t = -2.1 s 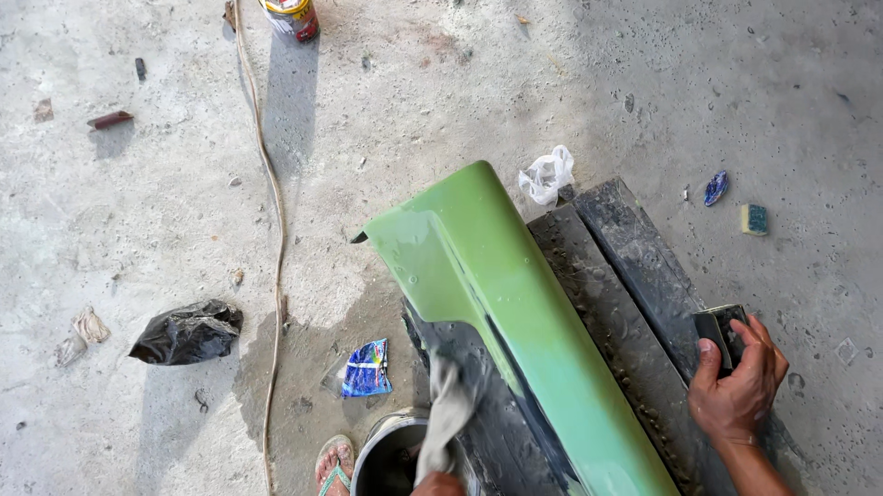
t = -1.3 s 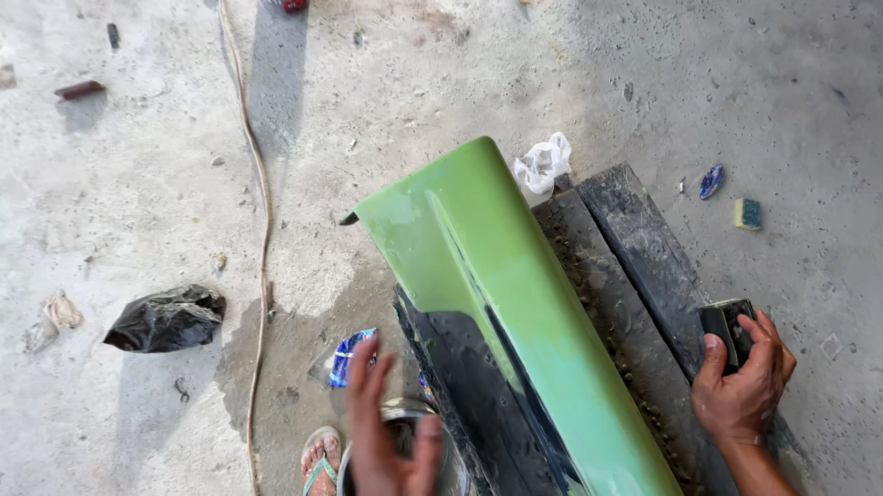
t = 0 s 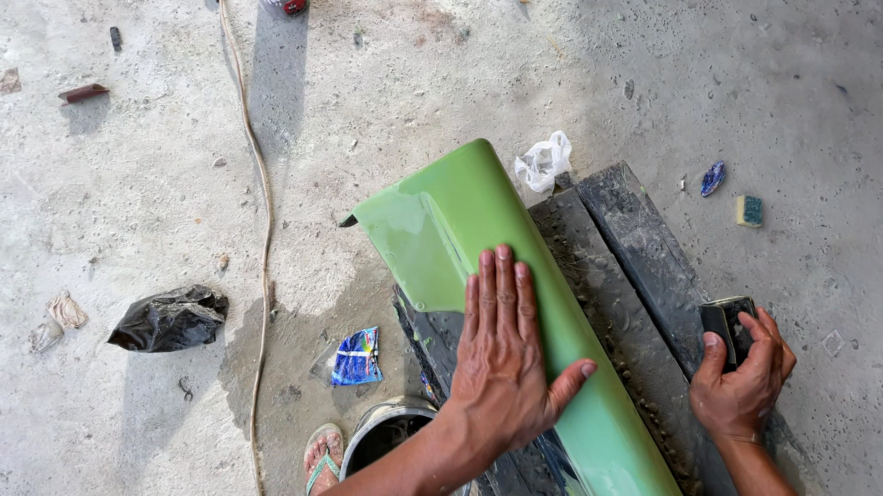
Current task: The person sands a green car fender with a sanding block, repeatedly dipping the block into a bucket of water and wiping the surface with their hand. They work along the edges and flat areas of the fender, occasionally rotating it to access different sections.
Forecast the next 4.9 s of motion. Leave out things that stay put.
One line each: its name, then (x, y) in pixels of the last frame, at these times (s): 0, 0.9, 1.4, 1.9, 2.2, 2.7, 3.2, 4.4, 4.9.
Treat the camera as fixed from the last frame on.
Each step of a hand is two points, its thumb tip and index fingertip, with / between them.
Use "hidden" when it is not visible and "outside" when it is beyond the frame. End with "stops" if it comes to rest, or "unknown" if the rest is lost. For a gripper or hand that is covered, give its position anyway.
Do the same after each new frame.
green car fender: (559, 338) (549, 361) (540, 325) (528, 343) (532, 334) (516, 323) (519, 330) (512, 318) (517, 298)
black sanding block with sandpaper: (727, 328) (715, 360) (567, 376) (585, 428) (562, 410) (566, 338) (529, 404) (535, 279) (493, 318)
left hand: (597, 372)/(526, 273) (429, 295)/(417, 279) (418, 275)/(439, 250) (405, 276)/(424, 245) (409, 272)/(432, 244) (416, 283)/(434, 255) (416, 282)/(436, 251) (423, 288)/(442, 258) (422, 292)/(441, 265)
right hand: (714, 343)/(746, 326) (695, 385)/(737, 358) (543, 415)/(564, 367) (560, 450)/(577, 418) (549, 428)/(553, 396) (543, 380)/(552, 356) (514, 415)/(523, 394) (507, 321)/(523, 297) (481, 333)/(484, 315)

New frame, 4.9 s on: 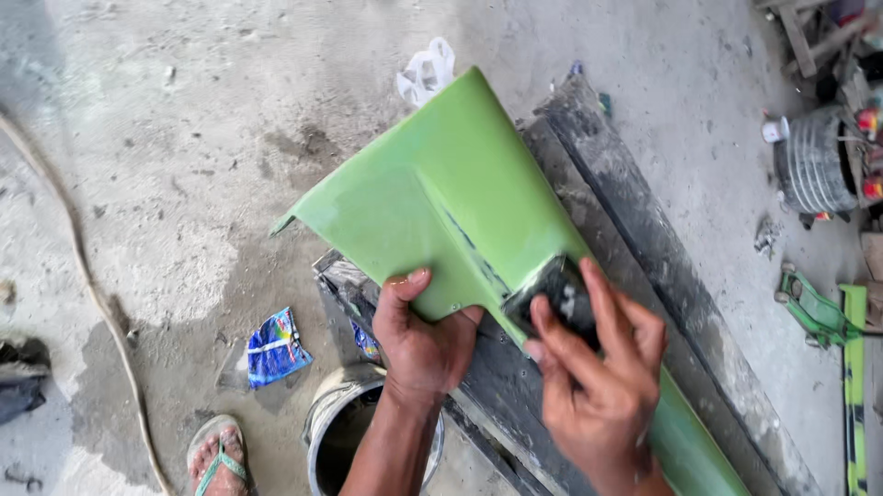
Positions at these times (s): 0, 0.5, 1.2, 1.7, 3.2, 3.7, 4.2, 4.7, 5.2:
green car fender: (545, 262) (529, 276) (509, 263) (476, 192) (515, 256) (532, 223) (536, 269) (548, 257) (559, 300)
black sanding block with sandpaper: (552, 300) (551, 179) (525, 133) (488, 213) (522, 124) (527, 276) (562, 179) (556, 315) (601, 241)
left hand: (424, 282)/(431, 239) (432, 280)/(440, 237) (439, 277)/(446, 235) (444, 283)/(455, 244) (450, 288)/(452, 245) (442, 285)/(454, 245) (438, 278)/(442, 231) (438, 283)/(444, 240) (437, 287)/(438, 234)
right hand: (540, 322)/(539, 299) (530, 233)/(542, 194) (501, 192)/(509, 160) (476, 238)/(473, 209) (502, 183)/(510, 147) (515, 298)/(508, 279) (543, 240)/(552, 208) (552, 337)/(550, 309) (580, 297)/(589, 264)

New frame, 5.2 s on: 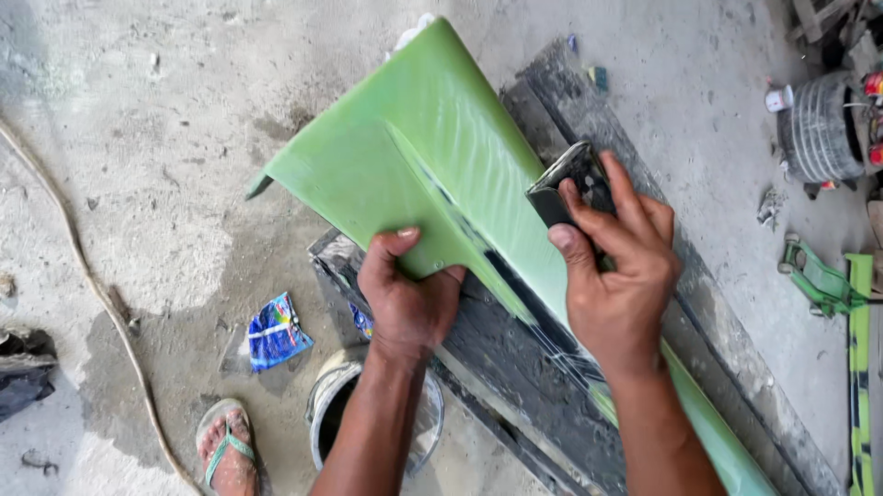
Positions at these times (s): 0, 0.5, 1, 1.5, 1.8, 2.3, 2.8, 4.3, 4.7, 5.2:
green car fender: (535, 255) (539, 258) (536, 250) (512, 187) (538, 241) (542, 239) (528, 286) (500, 217) (514, 210) (520, 230)
black sanding block with sandpaper: (573, 190) (581, 322) (600, 267) (514, 237) (569, 304) (581, 329) (669, 421) (524, 235) (505, 226) (491, 61)
left hand: (412, 248)/(411, 196) (408, 242)/(406, 193) (412, 240)/(408, 192) (398, 228)/(399, 183) (400, 229)/(397, 184) (374, 214)/(387, 183) (385, 213)/(392, 179) (379, 214)/(399, 182) (382, 214)/(404, 186) (396, 216)/(417, 192)
right hand: (554, 249)/(562, 215) (566, 345)/(568, 323) (579, 319)/(596, 289) (500, 285)/(495, 256) (546, 328)/(546, 309) (547, 346)/(555, 332) (645, 436)/(655, 422) (517, 252)/(492, 222) (489, 244)/(480, 222) (471, 135)/(478, 94)

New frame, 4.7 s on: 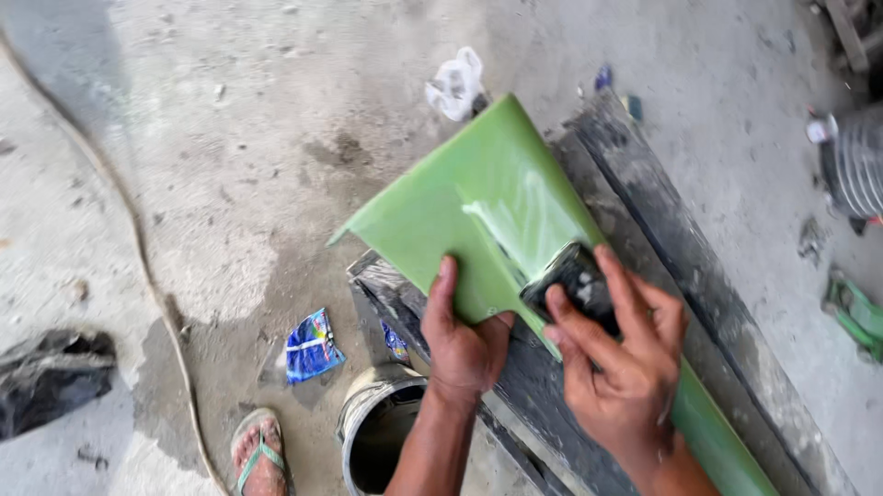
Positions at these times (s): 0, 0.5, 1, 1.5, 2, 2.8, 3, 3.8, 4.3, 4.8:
green car fender: (555, 248) (559, 267) (499, 235) (537, 237) (503, 242) (576, 311) (555, 321) stops
black sanding block with sandpaper: (573, 289) (567, 142) (504, 196) (505, 71) (485, 179) (802, 366) (826, 455) (872, 480) (853, 472) (852, 476)
left hand: (449, 264)/(468, 237) (459, 265)/(477, 241) (467, 269)/(484, 240) (476, 267)/(495, 245) (471, 264)/(498, 241) (481, 297)/(478, 285) (557, 363)/(489, 304) outside/(801, 471) (613, 238)/(505, 115) (729, 435)/(696, 334)
right hand: (555, 304)/(549, 285) (544, 205)/(552, 169) (512, 215)/(499, 183) (483, 131)/(492, 88) (477, 207)/(475, 170) (792, 396)/(845, 364) (829, 476)/(848, 445) outside/(857, 480) outside/(843, 458) outside/(839, 463)

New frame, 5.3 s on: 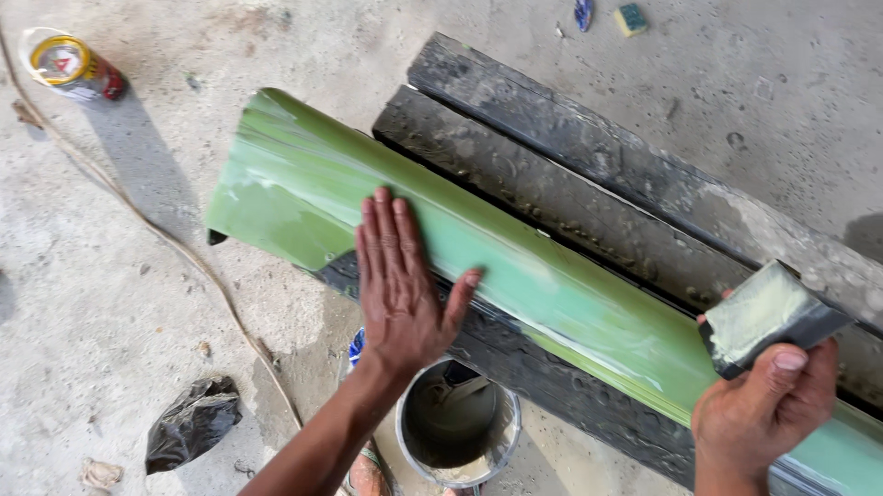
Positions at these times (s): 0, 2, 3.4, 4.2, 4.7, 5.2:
black sanding block with sandpaper: (770, 320) hidden (757, 302) (758, 310) (754, 318) (751, 324)
wet grey rag: (462, 391) (462, 391) (422, 191) (557, 360) (466, 414) hidden
left hand: (490, 288)/(410, 218) (478, 438)/(465, 426) (383, 202)/(375, 155) (529, 411)/(530, 385) (462, 435)/(458, 412) (352, 241)/(261, 190)

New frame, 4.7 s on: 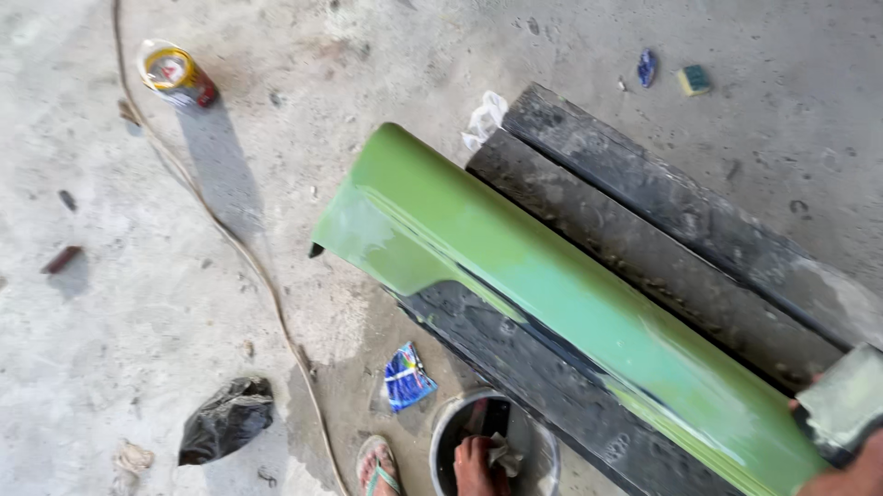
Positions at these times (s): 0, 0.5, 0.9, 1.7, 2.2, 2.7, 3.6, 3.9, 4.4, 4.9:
green car fender: (573, 303) (573, 303) (573, 303) (573, 303) (573, 303) (573, 303) (544, 290) (513, 278) (535, 296) (517, 283)
black sanding block with sandpaper: (857, 403) (847, 409) (876, 411) (878, 412) (872, 408) (869, 408) (745, 459) (567, 336) (632, 380) (591, 363)
left hand: (499, 476)/(497, 451) (464, 271)/(392, 216) (593, 327)/(525, 241) (505, 253)/(492, 189) (658, 413)/(650, 313) (572, 342)/(506, 257) (371, 262)/(396, 243) (390, 274)/(409, 250) (372, 255)/(386, 233) (369, 250)/(387, 231)

